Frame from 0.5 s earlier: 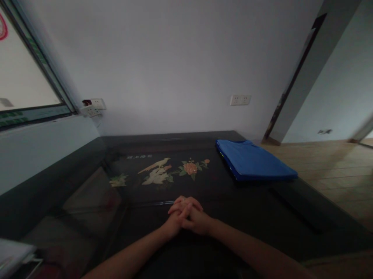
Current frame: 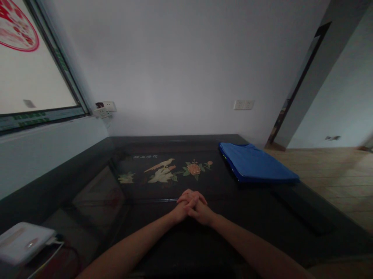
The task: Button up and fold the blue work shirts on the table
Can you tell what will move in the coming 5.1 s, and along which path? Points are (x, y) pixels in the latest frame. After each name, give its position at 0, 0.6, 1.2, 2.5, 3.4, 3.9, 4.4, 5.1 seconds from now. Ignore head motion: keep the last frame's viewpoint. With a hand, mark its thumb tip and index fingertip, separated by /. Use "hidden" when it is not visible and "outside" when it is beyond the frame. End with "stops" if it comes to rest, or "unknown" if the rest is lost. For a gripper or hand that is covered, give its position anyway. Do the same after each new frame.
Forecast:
light blue work shirt with yellow stripes: (255, 162) (255, 162) (255, 162) (239, 169) (201, 203) (198, 171) (197, 176) (200, 195)
left hand: (200, 198)/(206, 206) (199, 199)/(206, 207) (196, 199)/(198, 183) (185, 187)/(189, 187) (177, 173)/(177, 172) (185, 191)/(184, 179) (192, 220)/(200, 212) (194, 202)/(200, 198)
right hand: (184, 210)/(177, 204) (183, 211)/(176, 205) (182, 214)/(177, 189) (211, 173)/(208, 167) (178, 252)/(181, 232) unknown

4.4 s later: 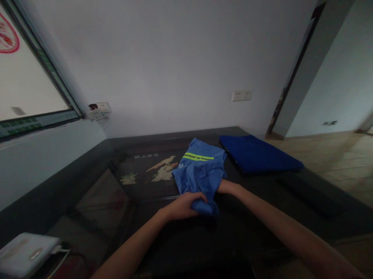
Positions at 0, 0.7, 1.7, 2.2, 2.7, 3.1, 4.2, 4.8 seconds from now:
light blue work shirt with yellow stripes: (201, 170) (207, 189) (202, 187) (201, 188) (197, 172) (193, 204) (196, 205) (200, 210)
left hand: (201, 215)/(208, 206) (202, 196)/(208, 192) (199, 188)/(197, 194) (180, 172)/(180, 175) (111, 179)/(111, 178) (131, 213)/(133, 210) (128, 248)/(123, 209) (121, 239)/(122, 213)
right hand: (206, 189)/(205, 185) (212, 183)/(215, 187) (201, 194)/(199, 187) (215, 176)/(214, 177) (277, 166)/(286, 171) (267, 180)/(268, 178) (283, 194)/(278, 188) (315, 214)/(309, 203)

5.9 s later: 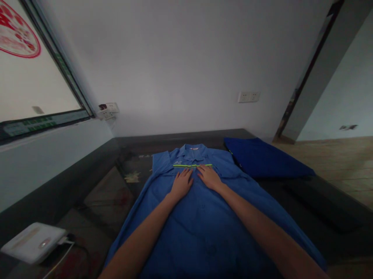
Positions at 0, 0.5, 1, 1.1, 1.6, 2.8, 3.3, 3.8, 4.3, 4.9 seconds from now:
left hand: (192, 178)/(193, 170) (190, 176)/(188, 179) (192, 178)/(189, 179) (192, 178)/(189, 181) (191, 186)/(190, 188) (191, 165)/(192, 167) stops
right hand: (199, 172)/(197, 166) (200, 173)/(199, 172) (199, 173)/(198, 173) (199, 173)/(198, 173) (197, 172)/(198, 175) (193, 166)/(195, 167) (195, 168)/(195, 167) (195, 167)/(195, 166) (196, 165)/(197, 166) (196, 164)/(197, 165)

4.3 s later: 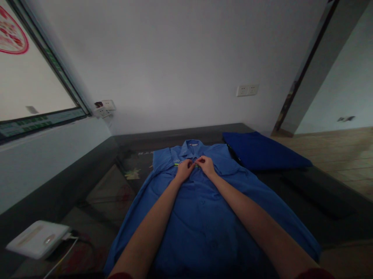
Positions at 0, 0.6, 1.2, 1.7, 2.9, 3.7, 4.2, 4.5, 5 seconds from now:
left hand: (194, 164)/(193, 165) (192, 163)/(192, 166) (194, 165)/(192, 168) (191, 162)/(191, 166) (191, 161)/(191, 165) (190, 160)/(192, 160) (192, 164)/(191, 158) (188, 164)/(186, 161) (182, 150)/(181, 149)
right hand: (196, 161)/(196, 163) (195, 161)/(196, 162) (195, 161)/(196, 162) (195, 160)/(193, 162) (194, 162)/(192, 164) (197, 162)/(191, 152) (200, 160)/(198, 159) (206, 155)/(206, 155) (202, 149)/(200, 144)

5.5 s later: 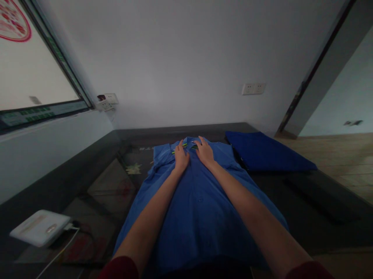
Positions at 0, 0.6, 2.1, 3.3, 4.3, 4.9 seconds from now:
left hand: (187, 153)/(184, 142) (191, 160)/(191, 161) (190, 161)/(191, 164) (192, 163)/(192, 164) (189, 166)/(192, 161) (186, 164)/(190, 160)
right hand: (197, 150)/(193, 143) (197, 162)/(194, 160) (194, 161)/(195, 163) (194, 163)/(193, 165) (201, 159)/(200, 158) (208, 159)/(203, 156)

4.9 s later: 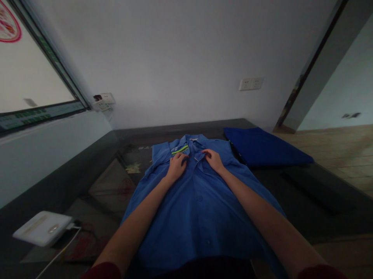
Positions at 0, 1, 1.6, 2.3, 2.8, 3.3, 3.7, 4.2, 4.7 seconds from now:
left hand: (185, 162)/(189, 158) (195, 176)/(192, 177) (195, 170)/(195, 172) (195, 173)/(194, 177) (197, 168)/(196, 172) (198, 171)/(196, 175) (196, 173)/(193, 178) stops
right hand: (207, 156)/(202, 153) (199, 174)/(196, 172) (197, 171)/(198, 171) (196, 172)/(199, 173) (198, 165)/(201, 167) (198, 167)/(203, 169) (199, 169)/(200, 172) (199, 171)/(197, 174) (197, 173)/(195, 175)

